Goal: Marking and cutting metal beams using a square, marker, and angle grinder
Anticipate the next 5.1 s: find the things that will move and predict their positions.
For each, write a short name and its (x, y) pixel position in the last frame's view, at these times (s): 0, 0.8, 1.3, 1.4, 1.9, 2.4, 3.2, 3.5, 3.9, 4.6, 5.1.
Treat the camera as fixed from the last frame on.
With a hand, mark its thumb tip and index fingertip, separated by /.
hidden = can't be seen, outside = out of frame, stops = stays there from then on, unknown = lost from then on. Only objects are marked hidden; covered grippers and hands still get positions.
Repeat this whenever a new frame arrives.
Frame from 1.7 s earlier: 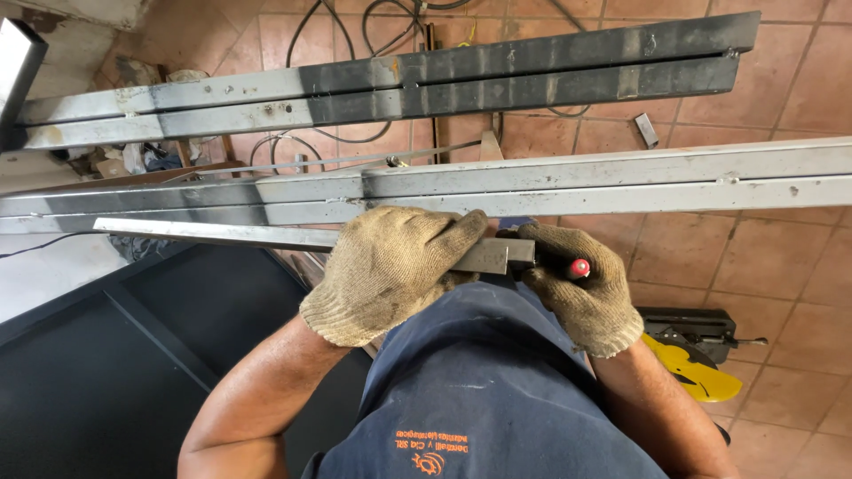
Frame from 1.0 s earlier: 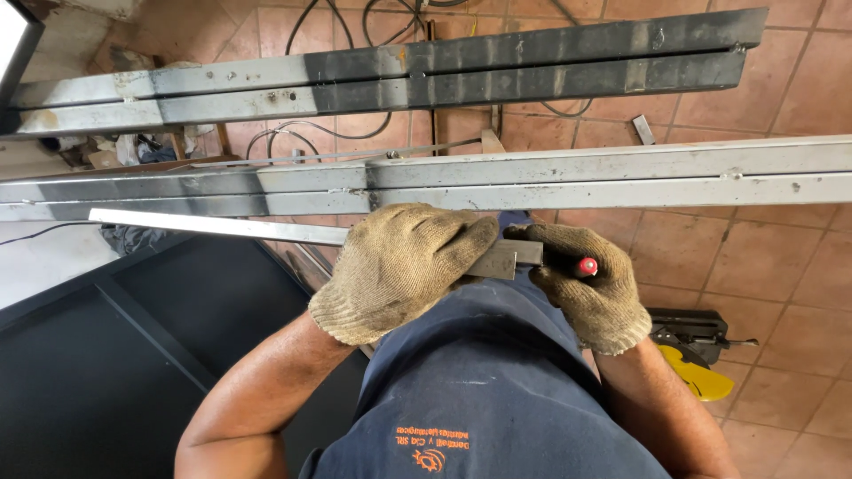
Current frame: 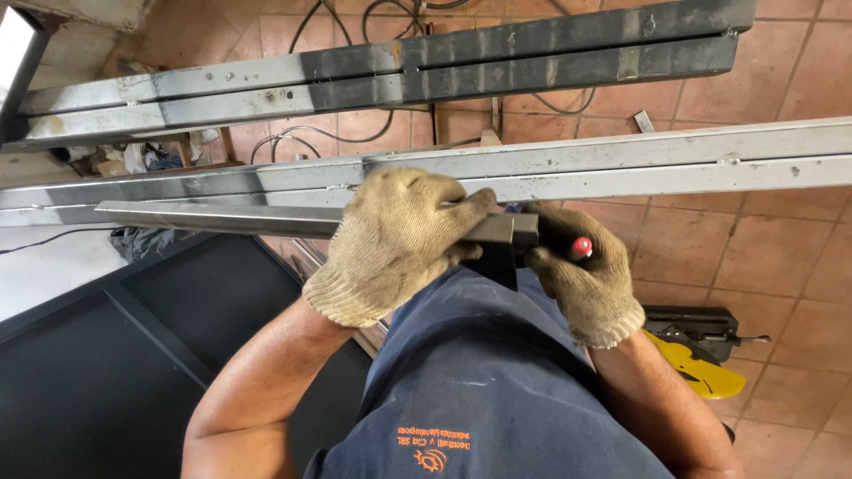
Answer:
thin square steel tube: (314, 224) (317, 194) (307, 197) (303, 199) (253, 217) (272, 206) (265, 198) (263, 208) (263, 208) (172, 230) (131, 237)
triangular metal square: (493, 250) (496, 202) (498, 205) (496, 204) (401, 224) (225, 257) (203, 233) (229, 225) (310, 229) (106, 238) (104, 194)
red-capped marker: (579, 247) (568, 186) (606, 158) (635, 167) (512, 197) (294, 210) (300, 203) (292, 231) (361, 234) (171, 210) (171, 227)
left hand: (470, 247)/(491, 193) (485, 176)/(482, 163) (485, 171)/(478, 167) (473, 154)/(466, 171) (362, 191)/(358, 182) (189, 244)/(202, 231) (174, 232)/(184, 231) (204, 234)/(202, 223) (293, 256)/(279, 269) (82, 256)/(148, 255) (38, 229)/(111, 241)
right hand: (532, 253)/(532, 210) (527, 178)/(533, 161) (566, 151)/(565, 151) (582, 156)/(575, 149) (469, 193)/(464, 177) (302, 228)/(300, 201) (287, 216)/(303, 187) (255, 228)/(251, 197) (323, 244)/(316, 214) (159, 217)/(137, 189) (155, 238)/(178, 208)

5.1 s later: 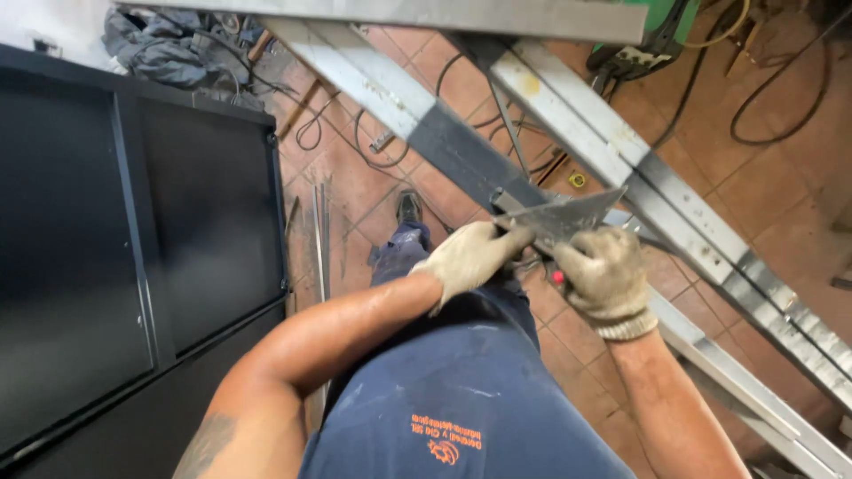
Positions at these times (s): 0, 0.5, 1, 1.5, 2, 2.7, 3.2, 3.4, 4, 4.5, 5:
thin square steel tube: (655, 333) (658, 308) (648, 301) (649, 301) (649, 305) (652, 305) (649, 299) (651, 302) (621, 267) (623, 265) (629, 265)
red-capped marker: (556, 275) (557, 280) (556, 284) (558, 284) (557, 287) (555, 277) (554, 280) (555, 281) (577, 184) (569, 183) (588, 163)
left hand: (540, 231)/(523, 257) (518, 220)/(501, 194) (503, 215)/(499, 197) (502, 215)/(498, 199) (504, 216)/(499, 200) (531, 222)/(506, 199) (533, 217)/(507, 197) (533, 217)/(507, 196) (524, 216)/(508, 204) stops
right hand: (539, 274)/(562, 259) (540, 267)/(555, 255) (549, 277)/(550, 254) (545, 280)/(550, 257) (537, 278)/(552, 262) (538, 269)/(554, 253) (544, 269)/(555, 255) (551, 276)/(554, 258) (551, 186)/(552, 179) (552, 196)/(541, 188) (567, 176)/(556, 170)

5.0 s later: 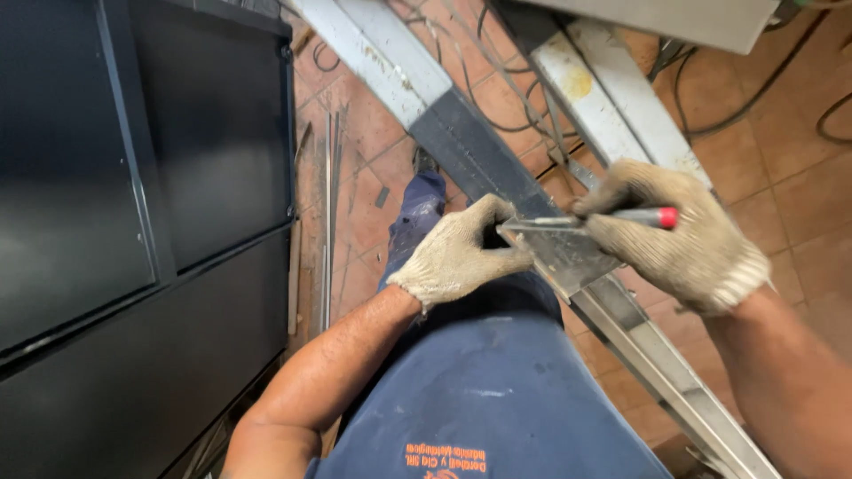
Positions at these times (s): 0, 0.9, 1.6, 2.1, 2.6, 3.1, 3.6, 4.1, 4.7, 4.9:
thin square steel tube: (632, 350) (634, 350) (669, 424) outside outside (720, 419) (707, 392) (674, 410) (631, 388) (621, 387)
triangular metal square: (566, 257) (562, 262) (586, 270) (595, 290) (595, 265) (615, 304) (597, 280) (565, 299) (527, 269) (528, 264)
red-capped marker: (619, 218) (593, 220) (620, 294) (646, 327) (663, 303) (692, 332) (667, 290) (635, 302) (590, 267) (590, 265)
left hand: (528, 254)/(515, 229) (530, 256)/(513, 231) (562, 286)/(517, 259) (553, 320)/(543, 295) (549, 289)/(531, 267) (542, 217)/(513, 208) (527, 263)/(542, 239) (527, 224)/(543, 216) (499, 226)/(498, 190) (500, 223)/(509, 205)
right hand: (589, 227)/(578, 215) (574, 229)/(561, 222) (558, 309)/(577, 292) (575, 335)/(627, 289) (593, 298)/(636, 278) (671, 303)/(686, 302) (641, 270)/(653, 271) (607, 289)/(618, 280) (561, 262)/(569, 251) (564, 265)/(570, 249)

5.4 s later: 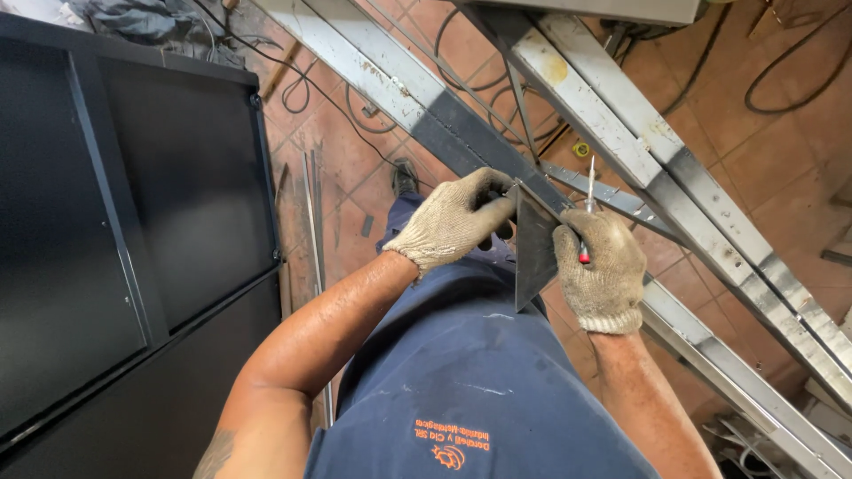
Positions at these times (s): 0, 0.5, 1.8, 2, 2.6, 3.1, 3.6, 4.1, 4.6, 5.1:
thin square steel tube: (650, 329) (650, 328) (627, 309) stops
red-capped marker: (587, 229) (588, 231) (570, 177) (528, 153) (525, 98) (554, 144) (513, 138) (495, 143) (491, 145) (573, 76)
left hand: (517, 201)/(517, 193) (541, 215)/(515, 193) (532, 205)/(508, 204) (526, 208)/(507, 203) (523, 209)/(506, 208) stops
right hand: (565, 222)/(567, 209) (566, 224)/(568, 211) (533, 186)/(546, 175) (503, 157)/(514, 159) (512, 120)/(519, 112) (528, 162)/(530, 155) (498, 157)/(501, 135) (482, 164)/(498, 149) (480, 161)/(492, 149) (554, 126)/(571, 112)

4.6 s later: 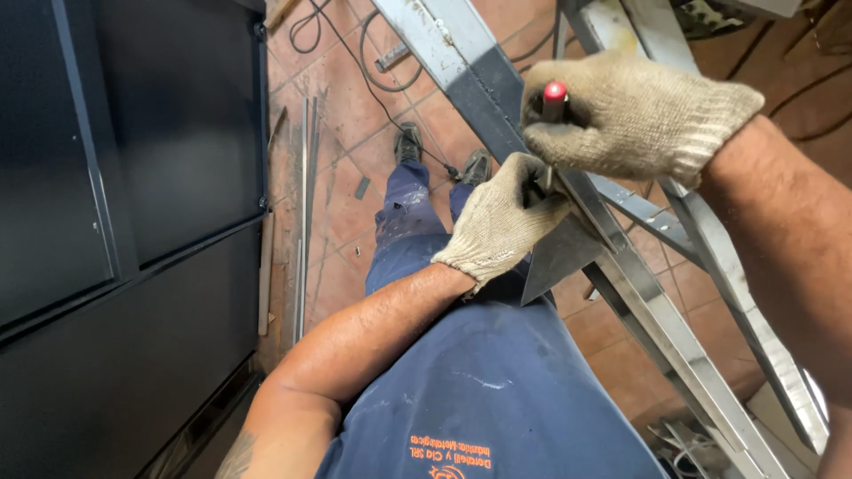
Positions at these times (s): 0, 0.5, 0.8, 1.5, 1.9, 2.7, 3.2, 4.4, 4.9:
thin square steel tube: (652, 323) (658, 325) (653, 327) (671, 324) (666, 319) (579, 201) (577, 200) (554, 169) (554, 169)
triangular metal square: (560, 246) (568, 244) (566, 246) (654, 263) (611, 255) (562, 238) (558, 238) (585, 249) (559, 237)
red-capped marker: (552, 116) (674, 48) (606, 208) (718, 256) (661, 237) (609, 230) (608, 229) (607, 231) (456, 134)
left hand: (565, 200)/(544, 188) (565, 199)/(549, 191) (578, 205)/(554, 192) (563, 208)/(561, 179) (529, 198)/(536, 158) (551, 164)/(580, 143) (553, 169)/(578, 151) (614, 241)/(595, 216) (453, 146)/(452, 129)
right hand: (536, 132)/(552, 121) (635, 105)/(657, 92) (578, 222)/(579, 194) (682, 258)/(681, 238) (638, 233)/(636, 215) (587, 212)/(586, 206) (586, 210)/(585, 204) (587, 226)/(585, 201) (587, 209)/(588, 204)

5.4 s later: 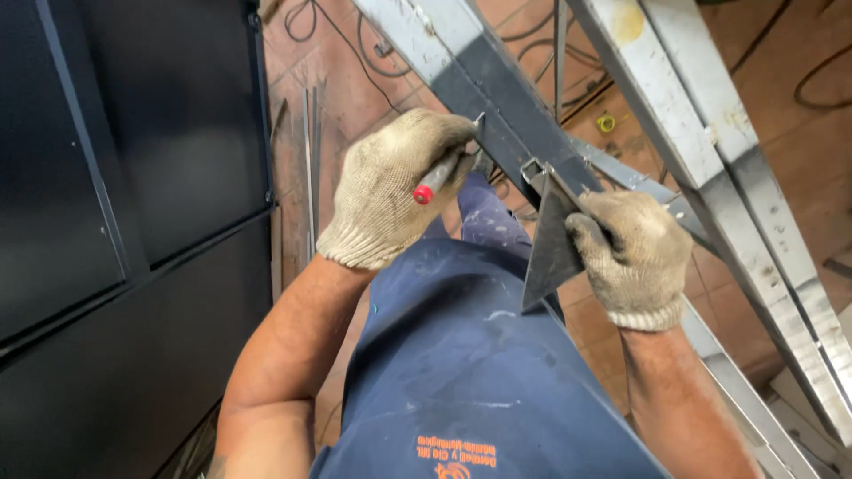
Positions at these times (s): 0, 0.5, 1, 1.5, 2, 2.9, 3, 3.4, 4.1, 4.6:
red-capped marker: (442, 170) (483, 250) (482, 240) (499, 250) (503, 259) (520, 268) stops
left hand: (469, 149)/(475, 134) (527, 232)/(528, 202) (524, 215)/(510, 194) (540, 234)/(528, 209) (543, 223)/(543, 211) (536, 216)/(520, 250) (535, 217)/(518, 249) (532, 224)/(513, 250) (532, 221)/(512, 245) (530, 218)/(518, 258)

